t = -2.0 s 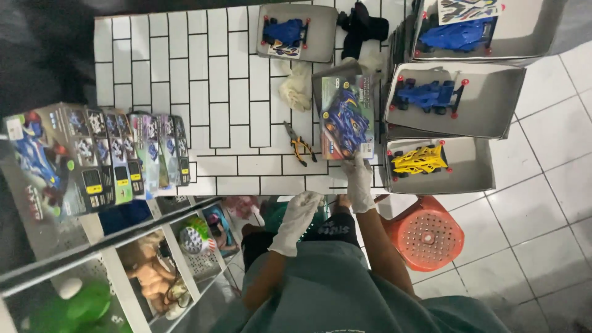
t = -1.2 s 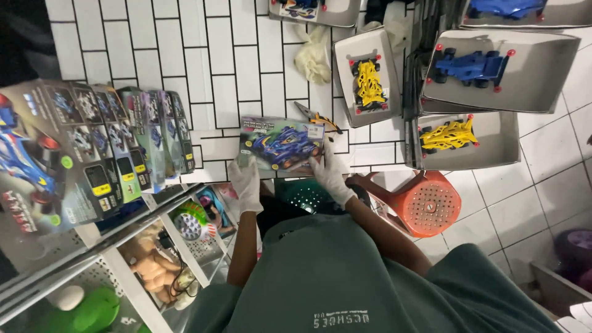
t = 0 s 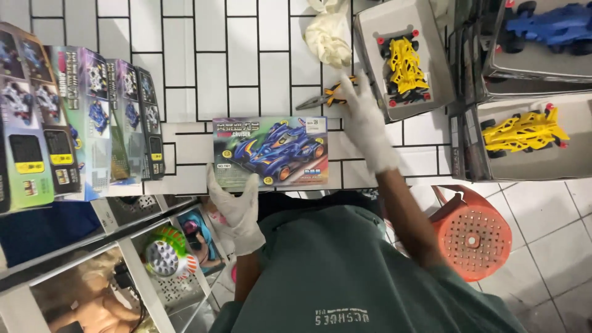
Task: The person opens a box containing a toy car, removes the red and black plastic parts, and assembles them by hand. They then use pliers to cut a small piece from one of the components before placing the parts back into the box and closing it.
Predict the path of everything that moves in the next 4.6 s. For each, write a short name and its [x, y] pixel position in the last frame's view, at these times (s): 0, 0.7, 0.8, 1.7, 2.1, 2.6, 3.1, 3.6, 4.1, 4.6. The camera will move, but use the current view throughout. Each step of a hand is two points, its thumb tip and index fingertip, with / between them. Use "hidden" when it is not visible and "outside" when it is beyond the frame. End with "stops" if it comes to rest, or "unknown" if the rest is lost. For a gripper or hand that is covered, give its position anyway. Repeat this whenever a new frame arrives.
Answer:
printed toy car box lid: [270, 153] [296, 131] [299, 128] [318, 141] [243, 216] [276, 179] [283, 186] [247, 196] [254, 194] [303, 171]
grey cardboard box tray: hidden hidden hidden [304, 99] [304, 99] [304, 99] [304, 99] [304, 99] [304, 99] [278, 91]
orange and black pliers: [328, 97] [327, 46] stops
left hand: [257, 177]/[208, 167] [274, 160]/[234, 152] [269, 151]/[238, 142] [233, 176]/[238, 160] [172, 223]/[166, 212] [219, 201]/[208, 178] [225, 202]/[218, 180] [191, 228]/[178, 209] [193, 217]/[187, 199] [244, 198]/[234, 185]
right hand: [347, 106]/[342, 76] [333, 142]/[343, 136] [337, 139]/[348, 134] [363, 145]/[384, 125] [375, 127]/[368, 116] [360, 113]/[363, 117] [311, 104]/[296, 78] [328, 97]/[331, 84] [325, 141]/[333, 129] [311, 122]/[310, 112]

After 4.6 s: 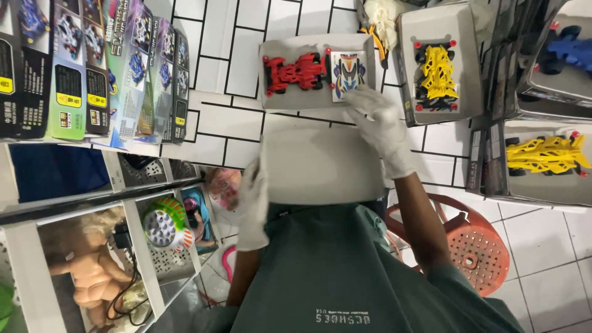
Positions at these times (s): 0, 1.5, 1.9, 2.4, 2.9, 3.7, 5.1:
grey cardboard box tray: [317, 74] [326, 127] [320, 129] stops
sticker sheet: [349, 75] [349, 75] [349, 75] [344, 138] [345, 131] [346, 149] [346, 149]
red toy car body shell: [295, 73] [295, 73] [295, 73] [295, 73] [310, 138] [313, 131] [306, 143]
black toy car chassis: [307, 83] [307, 83] [307, 83] [307, 83] [309, 146] [304, 127] [316, 138]
left hand: [261, 176]/[253, 162] [318, 172]/[266, 129] [311, 171]/[265, 127] [313, 172]/[277, 129] [310, 164]/[309, 117] [318, 148]/[303, 93] [328, 133]/[333, 117]
right hand: [343, 110]/[345, 99] [378, 129]/[381, 123] [369, 131]/[373, 123] [348, 135]/[347, 118] [361, 144]/[356, 147] [335, 110]/[336, 110] [335, 125]/[334, 125]

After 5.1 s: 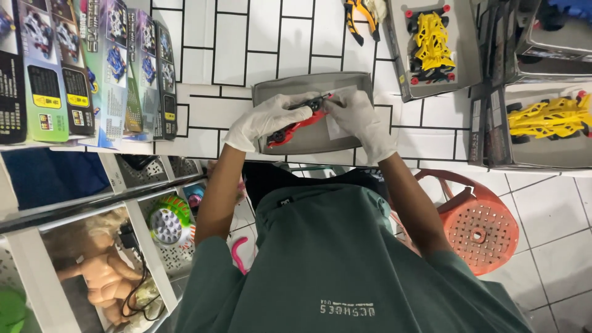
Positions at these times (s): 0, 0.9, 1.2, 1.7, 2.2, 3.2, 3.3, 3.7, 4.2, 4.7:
red toy car body shell: [298, 126] [298, 125] [297, 126] [295, 126] [295, 127] [284, 143] [285, 142] [286, 129] [299, 92] [300, 94]
black toy car chassis: [298, 115] [298, 113] [297, 116] [295, 112] [298, 113] [304, 115] [305, 113] [293, 105] [286, 87] [287, 87]
small red roller: [330, 94] [329, 93] [329, 98] [326, 112] stops
left hand: [316, 112]/[322, 96] [313, 113]/[321, 97] [313, 111]/[321, 96] [315, 108]/[318, 92] [313, 116]/[316, 96] [311, 126]/[318, 89] [312, 124]/[316, 88] [307, 114]/[311, 89] [306, 83]/[311, 74] [281, 71]/[300, 73]
right hand: [327, 106]/[327, 106] [325, 105]/[328, 104] [322, 107]/[323, 103] [327, 90]/[332, 86] [314, 105]/[317, 104] [318, 114]/[326, 113] [320, 111]/[323, 110] [342, 101]/[339, 99] [314, 124]/[311, 120] [308, 129]/[312, 123]

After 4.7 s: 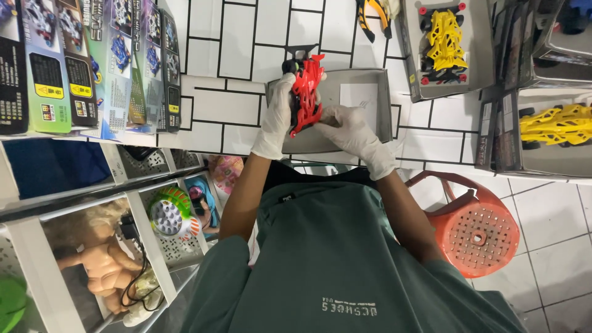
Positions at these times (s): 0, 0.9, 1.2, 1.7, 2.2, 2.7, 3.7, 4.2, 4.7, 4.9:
red toy car body shell: [308, 93] [320, 90] [328, 81] [327, 75] [321, 73] [325, 77] [316, 84] [312, 110] [315, 125] [326, 109]
black toy car chassis: [295, 85] [308, 74] [317, 75] [314, 75] [308, 73] [310, 78] [302, 73] [300, 100] [305, 107] [305, 127]
left hand: [290, 68]/[308, 71] [319, 83]/[319, 57] [321, 80]/[306, 63] [313, 86]/[319, 76] [311, 82]/[314, 76] [317, 87]/[293, 56] [307, 78]/[292, 58] [294, 87]/[301, 94] [297, 97]/[304, 89] [302, 94]/[317, 98]
right hand: [314, 129]/[318, 123] [315, 133]/[320, 142] [316, 140]/[316, 139] [322, 131]/[326, 133] [324, 130]/[331, 141] [321, 131]/[342, 144] [322, 130]/[324, 142] [345, 99]/[352, 74] [329, 108]/[340, 98] [343, 95]/[355, 85]

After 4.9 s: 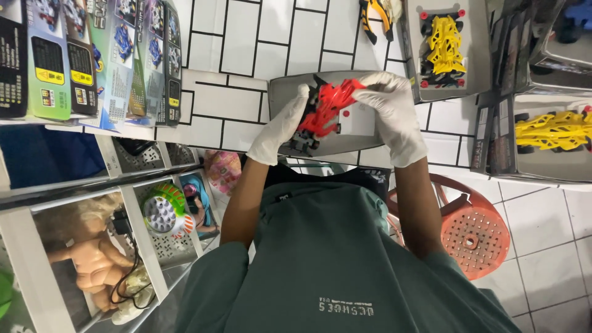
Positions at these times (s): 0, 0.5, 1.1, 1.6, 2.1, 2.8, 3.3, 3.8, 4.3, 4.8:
red toy car body shell: [328, 107] [342, 104] [343, 96] [337, 107] [324, 95] [363, 110] [360, 101] stops
black toy car chassis: [306, 125] [306, 111] [304, 110] [304, 110] [304, 110] [317, 107] [332, 105] [325, 103] [309, 96] [314, 94]
red toy car spoiler: hidden hidden hidden [355, 102] [339, 130] [331, 138] stops
left hand: [304, 92]/[318, 97] [323, 91]/[319, 101] [355, 107]/[347, 90] [346, 114]/[339, 109] [334, 90]/[331, 79] [305, 128]/[302, 102] [337, 136]/[329, 77] [311, 118]/[303, 102] [298, 89]/[284, 86] [298, 120]/[300, 112]
right hand: [346, 93]/[358, 84] [362, 90]/[368, 78] [352, 96]/[366, 89] [346, 106]/[361, 118] [355, 125]/[369, 112] [373, 89]/[383, 88] [337, 103]/[343, 86] [326, 110]/[328, 109] [334, 125]/[340, 125] [309, 124]/[316, 115]

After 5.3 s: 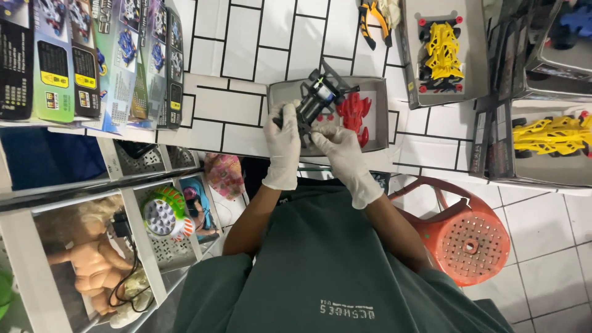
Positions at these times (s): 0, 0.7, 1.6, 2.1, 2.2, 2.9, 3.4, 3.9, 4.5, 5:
black toy wheel with axle: [279, 120] [284, 110] [318, 120] [331, 122] [332, 121] [343, 114] [344, 121] [346, 127] [346, 121] [318, 126]
left hand: [296, 106]/[300, 106] [299, 108]/[288, 102] [336, 119]/[333, 112] [336, 127]/[335, 111] [339, 126]/[338, 114] [344, 116]/[347, 114] [346, 120]/[349, 115] [324, 120]/[341, 124] [350, 127]/[354, 127] [314, 110]/[317, 102]
right hand: [312, 135]/[312, 130] [330, 137]/[329, 117] [330, 122]/[334, 112] [336, 124]/[336, 117] [332, 123]/[333, 116] [342, 121]/[347, 115] [345, 124]/[348, 129] [347, 124]/[349, 117] [354, 127]/[351, 121] [332, 131]/[329, 117]

